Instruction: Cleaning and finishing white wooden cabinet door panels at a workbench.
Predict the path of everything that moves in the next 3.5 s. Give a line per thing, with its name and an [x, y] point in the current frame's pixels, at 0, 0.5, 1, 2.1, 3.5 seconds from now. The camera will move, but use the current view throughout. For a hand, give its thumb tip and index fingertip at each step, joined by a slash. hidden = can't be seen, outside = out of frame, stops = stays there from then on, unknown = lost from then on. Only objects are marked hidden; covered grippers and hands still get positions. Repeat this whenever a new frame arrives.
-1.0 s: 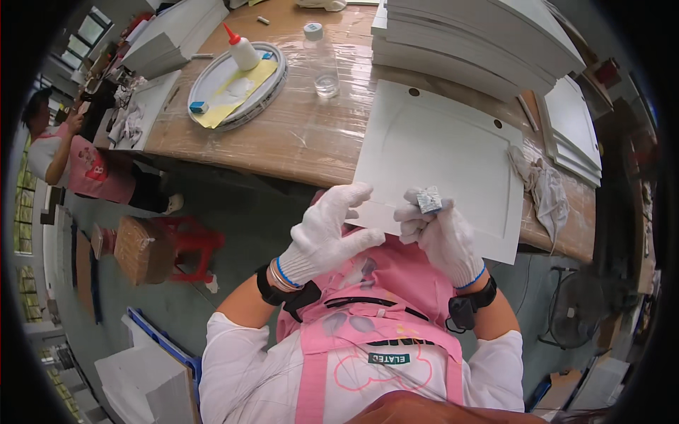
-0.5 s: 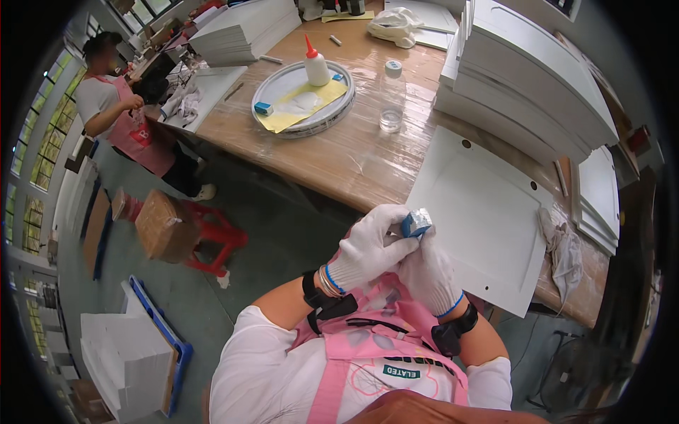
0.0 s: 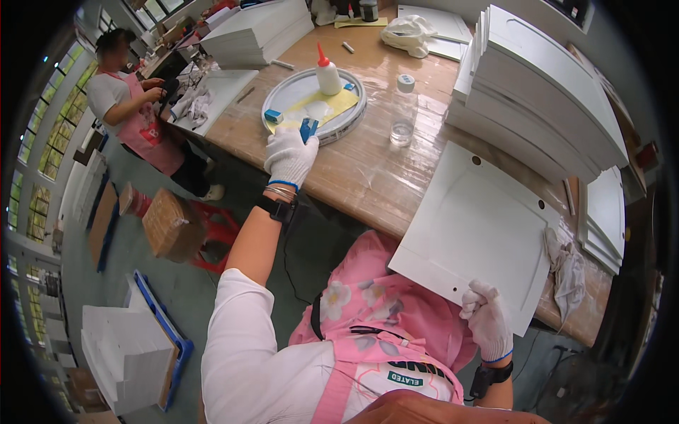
white cleaning rag: [569, 272] [569, 272] [569, 272] [544, 312] [506, 333]
left hand: [312, 139]/[294, 132] [307, 129]/[288, 122] [315, 149]/[293, 121] [406, 248]/[396, 216] [403, 247]/[393, 215]
right hand: [491, 285]/[469, 289] [501, 298]/[480, 299] [545, 293]/[537, 286] [527, 306]/[527, 299] [509, 324]/[505, 319]

